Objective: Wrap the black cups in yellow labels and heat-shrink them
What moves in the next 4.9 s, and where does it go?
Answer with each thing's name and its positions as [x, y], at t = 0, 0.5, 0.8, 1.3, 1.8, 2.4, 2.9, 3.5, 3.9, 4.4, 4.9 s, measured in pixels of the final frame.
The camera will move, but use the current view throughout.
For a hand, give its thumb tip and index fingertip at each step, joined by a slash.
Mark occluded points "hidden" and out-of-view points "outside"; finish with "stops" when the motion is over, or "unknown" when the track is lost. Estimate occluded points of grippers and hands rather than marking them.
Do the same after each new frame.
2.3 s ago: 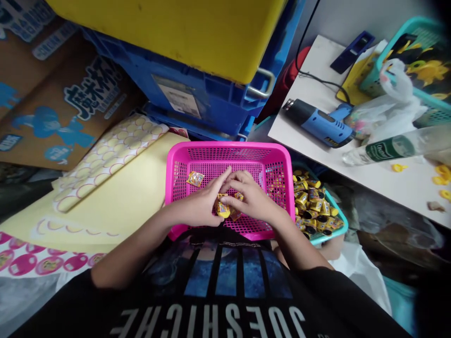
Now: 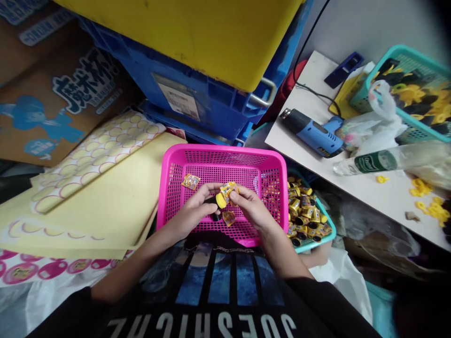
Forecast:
yellow printed sleeve label: [229, 190] [230, 192] [235, 197] [233, 193] [237, 195] [236, 195] [238, 184] [240, 194] [240, 198] [236, 195] [240, 193]
left hand: [219, 205]/[224, 187] [223, 206]/[223, 190] [223, 212]/[228, 195] [223, 209]/[222, 195] [226, 210]/[228, 194] [230, 213]/[224, 197] [235, 196]/[226, 187] [239, 200]/[230, 188] [233, 203]/[231, 195] [230, 203]/[224, 193] [232, 197]/[224, 189]
right hand: [229, 195]/[223, 193] [233, 199]/[227, 196] [233, 205]/[231, 202] [233, 204]/[228, 197] [235, 205]/[232, 200] [233, 211]/[230, 200] [236, 197]/[234, 190] [229, 208]/[231, 190] [231, 221]/[238, 192] [243, 205]/[246, 195] [232, 212]/[229, 180]

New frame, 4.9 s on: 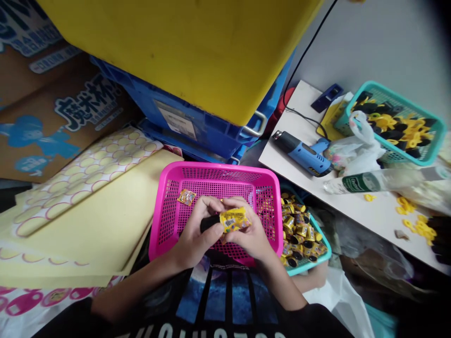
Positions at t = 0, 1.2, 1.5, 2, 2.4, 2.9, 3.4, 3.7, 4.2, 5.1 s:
black cup with yellow end: [212, 223] [210, 211] [212, 209] [208, 206] [204, 237] [204, 217] [215, 207] [211, 203] [213, 207] [218, 210]
yellow printed sleeve label: [234, 220] [225, 205] [227, 200] [222, 197] [232, 239] [227, 210] [223, 191] [217, 187] [232, 198] [238, 209]
left hand: [226, 226]/[218, 215] [206, 194]/[208, 191] [212, 189]/[217, 189] [201, 188]/[204, 187] [191, 250]/[207, 216] [208, 228]/[207, 206] [211, 213]/[215, 200] [204, 204]/[216, 200] [207, 197]/[216, 208] [216, 214]/[216, 206]
right hand: [226, 240]/[223, 205] [210, 221]/[216, 206] [223, 220]/[226, 192] [213, 210]/[212, 199] [211, 252]/[214, 217] [231, 238]/[225, 196] [220, 206]/[221, 204] [210, 202]/[220, 200] [227, 218]/[238, 174] [223, 229]/[222, 206]

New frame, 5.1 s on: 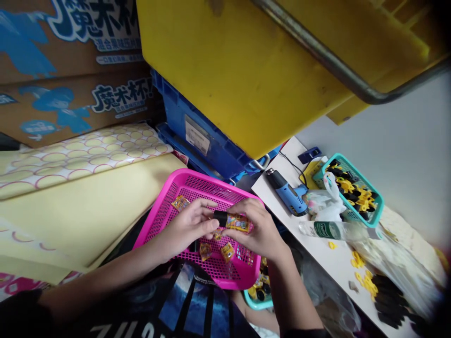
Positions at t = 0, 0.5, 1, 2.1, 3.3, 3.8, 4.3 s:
black cup with yellow end: [221, 219] [220, 225] [216, 222] [218, 219] [216, 222] [215, 230] [216, 230]
yellow printed sleeve label: [238, 223] [236, 228] [230, 224] [234, 221] [231, 223] [225, 232] [225, 231]
left hand: [222, 221]/[219, 216] [218, 232]/[212, 219] [213, 229]/[211, 215] [218, 225]/[215, 211] [218, 230]/[213, 216] [216, 240]/[210, 224] [214, 229]/[209, 222]
right hand: [221, 238]/[226, 216] [218, 243]/[224, 223] [225, 241]/[224, 220] [223, 234]/[225, 210] [223, 235]/[221, 217] [212, 245]/[211, 228] [210, 250]/[213, 227]

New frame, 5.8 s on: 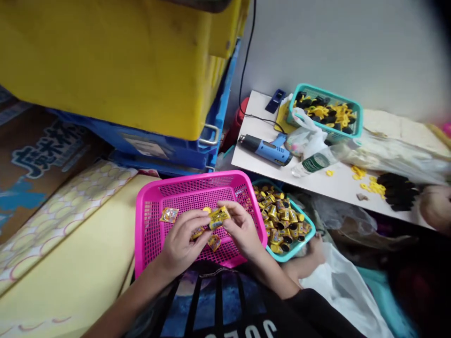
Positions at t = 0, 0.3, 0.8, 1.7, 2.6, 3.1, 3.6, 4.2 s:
black cup with yellow end: [218, 218] [230, 210] [230, 209] [222, 214] [223, 215] [225, 218] [223, 222] [232, 218]
yellow printed sleeve label: [220, 217] [231, 209] [231, 208] [223, 213] [223, 215] [225, 218] [225, 222] [239, 216]
left hand: [208, 229]/[211, 219] [221, 219]/[222, 210] [226, 217]/[223, 209] [221, 218]/[219, 209] [225, 223]/[223, 208] [223, 223]/[224, 211] [223, 219]/[222, 212] [230, 217]/[228, 210]
right hand: [223, 226]/[219, 204] [233, 219]/[234, 198] [237, 213]/[238, 209] [226, 217]/[226, 202] [230, 222]/[233, 205] [225, 229]/[225, 212] [222, 229]/[224, 216] [237, 225]/[233, 211]

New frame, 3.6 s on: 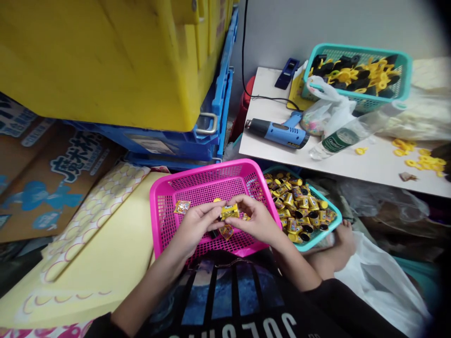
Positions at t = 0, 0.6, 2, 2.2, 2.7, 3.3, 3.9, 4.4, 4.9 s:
black cup with yellow end: [228, 212] [237, 208] [225, 212] [228, 211] [228, 210] [222, 217] [192, 221] [179, 219] [186, 214]
yellow printed sleeve label: [230, 212] [245, 206] [225, 211] [225, 211] [227, 211] [222, 217] [191, 224] [178, 223] [179, 215]
left hand: [226, 209]/[227, 202] [234, 207]/[233, 201] [225, 213]/[222, 206] [231, 216]/[227, 205] [228, 213]/[231, 203] [216, 218]/[215, 215] [185, 224]/[192, 216] [169, 222]/[178, 216] [177, 218]/[180, 211]
right hand: [226, 220]/[228, 206] [241, 215]/[238, 201] [232, 217]/[229, 203] [231, 222]/[229, 202] [234, 217]/[232, 202] [227, 221]/[224, 209] [199, 226]/[199, 229] [192, 220]/[185, 209] [182, 218]/[182, 207]

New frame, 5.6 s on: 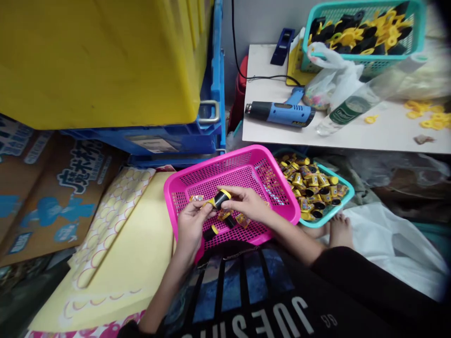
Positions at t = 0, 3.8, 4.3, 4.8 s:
black cup with yellow end: [221, 198] [227, 212] [227, 212] hidden
yellow printed sleeve label: [196, 199] [194, 220] [205, 213] [201, 207]
left hand: [208, 202]/[202, 204] [197, 220]/[193, 214] [201, 216]/[192, 202] [191, 214]/[186, 216]

